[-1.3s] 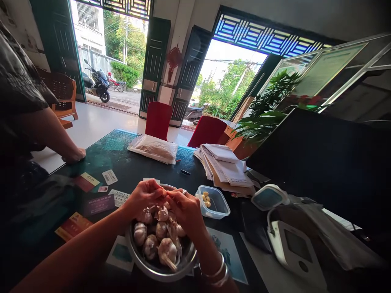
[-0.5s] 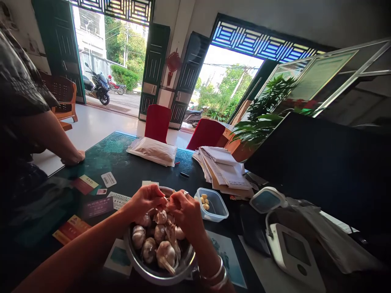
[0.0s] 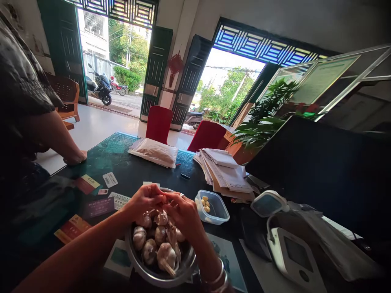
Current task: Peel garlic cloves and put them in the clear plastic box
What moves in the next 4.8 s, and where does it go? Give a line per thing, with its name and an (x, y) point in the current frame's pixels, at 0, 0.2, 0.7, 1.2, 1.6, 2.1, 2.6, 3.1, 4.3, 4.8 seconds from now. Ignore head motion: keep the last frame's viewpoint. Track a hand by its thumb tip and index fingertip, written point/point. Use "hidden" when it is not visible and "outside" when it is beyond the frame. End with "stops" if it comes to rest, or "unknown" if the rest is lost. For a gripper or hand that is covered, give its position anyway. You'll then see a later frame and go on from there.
garlic clove: (165, 197) (166, 198) (166, 200) (165, 201) (165, 201) (166, 201) (166, 201) (164, 200) (168, 200) (177, 193)
left hand: (167, 197)/(162, 198) (167, 197)/(164, 200) (165, 199)/(170, 202) (164, 199)/(165, 206) (162, 200)/(163, 206) (162, 198)/(164, 202) (165, 200)/(167, 201) (162, 201)/(165, 206) (159, 201)/(160, 204) (153, 194)/(152, 198)
right hand: (166, 206)/(162, 196) (166, 204)/(163, 197) (168, 203)/(164, 196) (168, 203)/(163, 196) (167, 203)/(162, 198) (169, 201)/(163, 194) (168, 203)/(162, 194) (167, 206)/(161, 197) (169, 200)/(167, 195) (181, 191)/(177, 186)

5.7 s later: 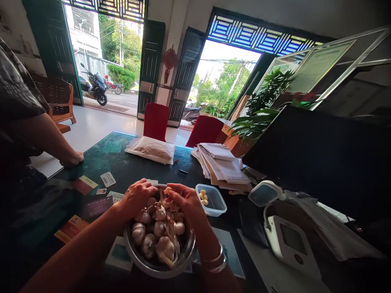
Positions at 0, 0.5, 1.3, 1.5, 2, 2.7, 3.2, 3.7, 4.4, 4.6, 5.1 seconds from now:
garlic clove: (167, 191) (166, 197) (161, 196) (161, 195) (161, 197) (164, 196) (161, 193) (161, 196) stops
left hand: (153, 195)/(157, 196) (161, 199)/(169, 195) (161, 202)/(157, 198) (161, 200)/(157, 198) (161, 198)/(156, 203) (162, 200)/(156, 196) (162, 198)/(155, 193) (160, 201)/(160, 198) (156, 202)/(160, 204) (158, 199)/(163, 197) (160, 201)/(164, 199)
right hand: (169, 190)/(167, 185) (162, 200)/(164, 186) (163, 197)/(159, 196) (162, 196)/(159, 196) (163, 198)/(160, 201) (171, 196)/(168, 199) (165, 193)/(162, 189) (165, 198)/(161, 201) (166, 200)/(162, 204) stops

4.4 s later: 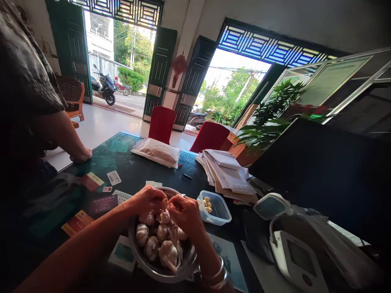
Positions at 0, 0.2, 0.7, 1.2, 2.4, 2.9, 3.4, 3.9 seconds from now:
left hand: (162, 205)/(166, 207) (165, 202)/(169, 200) (166, 204)/(170, 203) (164, 203)/(169, 200) (166, 199)/(170, 199) (163, 199)/(168, 197) (164, 203)/(166, 201) (163, 203)/(167, 201)
right hand: (173, 203)/(168, 207) (172, 203)/(168, 206) (173, 202)/(170, 207) (171, 200)/(167, 199) (176, 199)/(172, 200) (173, 200)/(168, 203) (169, 200)/(166, 201) (169, 201)/(167, 204)

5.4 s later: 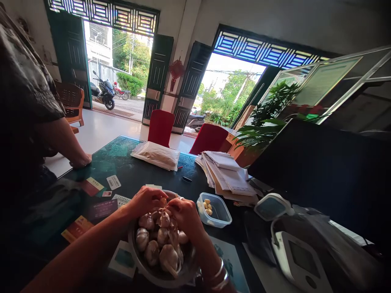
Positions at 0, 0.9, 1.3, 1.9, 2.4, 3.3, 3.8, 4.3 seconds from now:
left hand: (161, 203)/(167, 200) (164, 204)/(171, 198) (165, 205)/(168, 205) (165, 208)/(172, 195) (169, 207)/(173, 192) (164, 208)/(173, 187) (164, 208)/(175, 185) (164, 208)/(172, 182)
right hand: (170, 207)/(166, 209) (168, 203)/(164, 204) (169, 205)/(165, 206) (171, 202)/(169, 206) (173, 201)/(170, 206) (168, 204)/(162, 201) (171, 201)/(167, 205) (168, 204)/(164, 206)

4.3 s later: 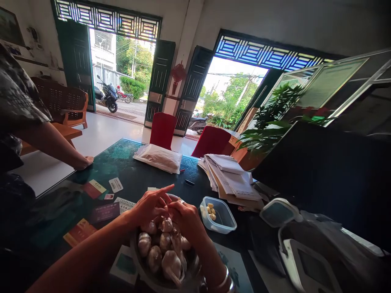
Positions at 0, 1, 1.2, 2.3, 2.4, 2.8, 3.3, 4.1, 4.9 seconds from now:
garlic clove: (167, 206) (169, 206) (168, 206) (170, 205) (171, 205) (170, 205) (170, 208) (177, 207) (177, 207)
left hand: (166, 212)/(175, 186) (164, 209)/(174, 186) (164, 210)/(175, 186) (167, 211)/(175, 186) (167, 211)/(175, 187) (167, 210)/(172, 185) (169, 212)/(173, 187) (165, 200)/(171, 186) (163, 207)/(173, 188)
right hand: (171, 207)/(166, 210) (170, 207)/(166, 207) (170, 207)/(166, 208) (173, 205)/(169, 208) (174, 204)/(170, 207) (174, 204)/(172, 209) (174, 205)/(171, 210) (183, 207)/(178, 209) (181, 207)/(176, 208)

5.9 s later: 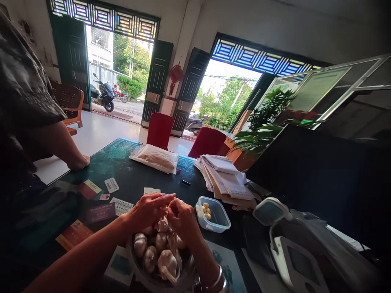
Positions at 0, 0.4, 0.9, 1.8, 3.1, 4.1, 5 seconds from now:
left hand: (165, 206)/(176, 195) (166, 207)/(174, 193) (163, 205)/(170, 187) (162, 204)/(169, 184) (167, 205)/(167, 205) (166, 206)/(167, 212) (163, 206)/(165, 209)
right hand: (171, 208)/(170, 212) (167, 207)/(164, 211) (168, 205)/(166, 206) (168, 204)/(165, 201) (171, 200)/(167, 202) (171, 202)/(171, 211) (172, 200)/(172, 209)

